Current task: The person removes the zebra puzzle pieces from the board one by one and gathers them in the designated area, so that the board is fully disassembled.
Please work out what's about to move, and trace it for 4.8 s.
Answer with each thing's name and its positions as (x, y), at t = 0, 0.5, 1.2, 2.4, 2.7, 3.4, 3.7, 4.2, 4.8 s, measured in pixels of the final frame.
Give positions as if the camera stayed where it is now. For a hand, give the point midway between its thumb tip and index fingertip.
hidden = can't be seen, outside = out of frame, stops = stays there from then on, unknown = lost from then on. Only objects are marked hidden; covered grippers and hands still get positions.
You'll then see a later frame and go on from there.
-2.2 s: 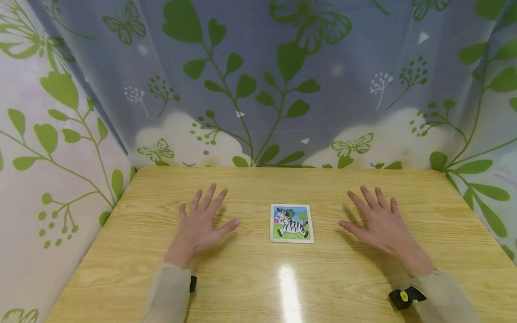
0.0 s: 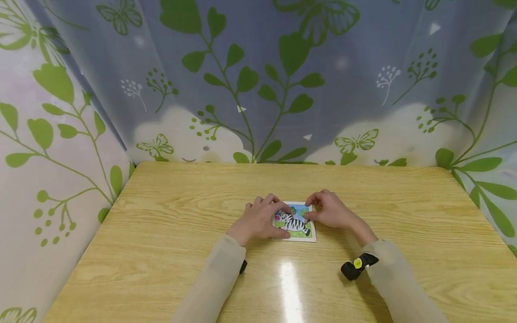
puzzle piece with sky and green tree: (304, 211) (304, 211) (304, 211) (304, 209) (304, 208) (332, 199) (338, 198) stops
right hand: (304, 208) (303, 208) (303, 208) (304, 206) (306, 205) (332, 195) (339, 194) stops

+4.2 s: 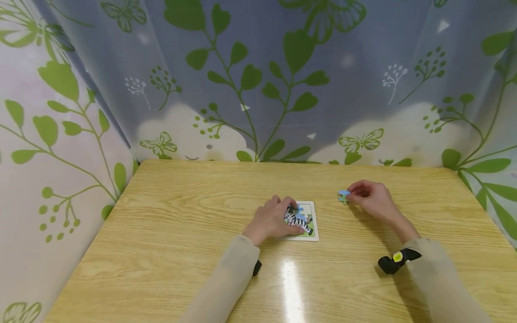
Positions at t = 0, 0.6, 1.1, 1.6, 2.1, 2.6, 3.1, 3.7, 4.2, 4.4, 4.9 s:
puzzle piece with zebra rump and tail: (308, 220) (308, 220) (308, 220) (308, 220) (308, 220) (308, 220) (308, 220) (306, 217) (307, 215) (313, 214) (344, 210)
right hand: (344, 192) (341, 193) (322, 206) (310, 214) (306, 216) (307, 215) (307, 215) (308, 215) (311, 211) (317, 208) (345, 205)

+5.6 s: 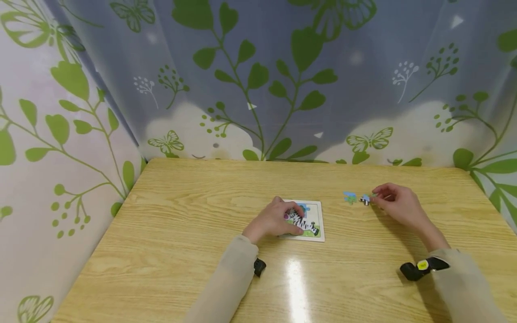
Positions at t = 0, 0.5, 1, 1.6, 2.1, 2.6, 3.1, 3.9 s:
right hand: (366, 195) (367, 192) (358, 199) (330, 216) (315, 224) (312, 226) (312, 226) (321, 216)

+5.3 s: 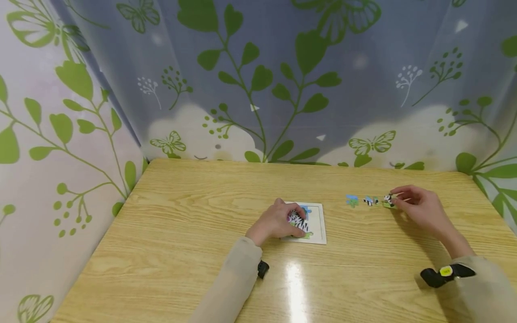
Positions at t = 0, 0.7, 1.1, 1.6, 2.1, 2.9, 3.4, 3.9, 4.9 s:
left hand: (303, 224) (303, 224) (303, 224) (301, 217) (297, 212) stops
right hand: (386, 195) (384, 194) (384, 194) (369, 194) (341, 199) (308, 207) (308, 209) (309, 208) (315, 205)

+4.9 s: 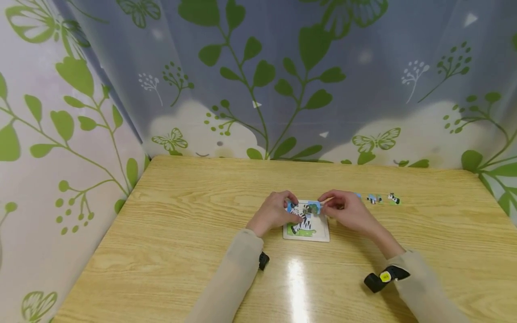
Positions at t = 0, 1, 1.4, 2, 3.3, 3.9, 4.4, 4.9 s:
puzzle piece with sky and dark bush: (313, 208) (356, 214) stops
left hand: (298, 209) (298, 215) (298, 223) stops
right hand: (318, 204) (357, 210) (359, 211) (358, 210) (308, 212) stops

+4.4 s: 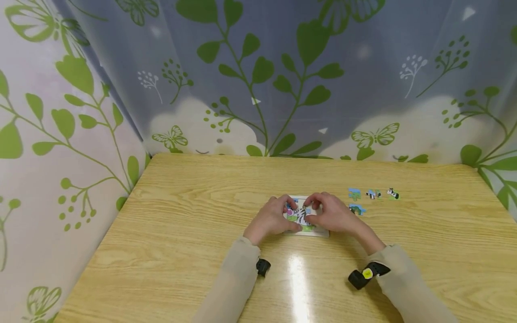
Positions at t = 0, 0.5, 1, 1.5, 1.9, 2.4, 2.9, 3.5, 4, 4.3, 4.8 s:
puzzle piece with striped zebra body: (304, 214) (304, 214) (317, 209) (353, 209) (372, 213) (379, 213) stops
right hand: (303, 210) (304, 207) (316, 201) (349, 200) (368, 203) (375, 205) (375, 203) (345, 207) (319, 214) (310, 220) (308, 223)

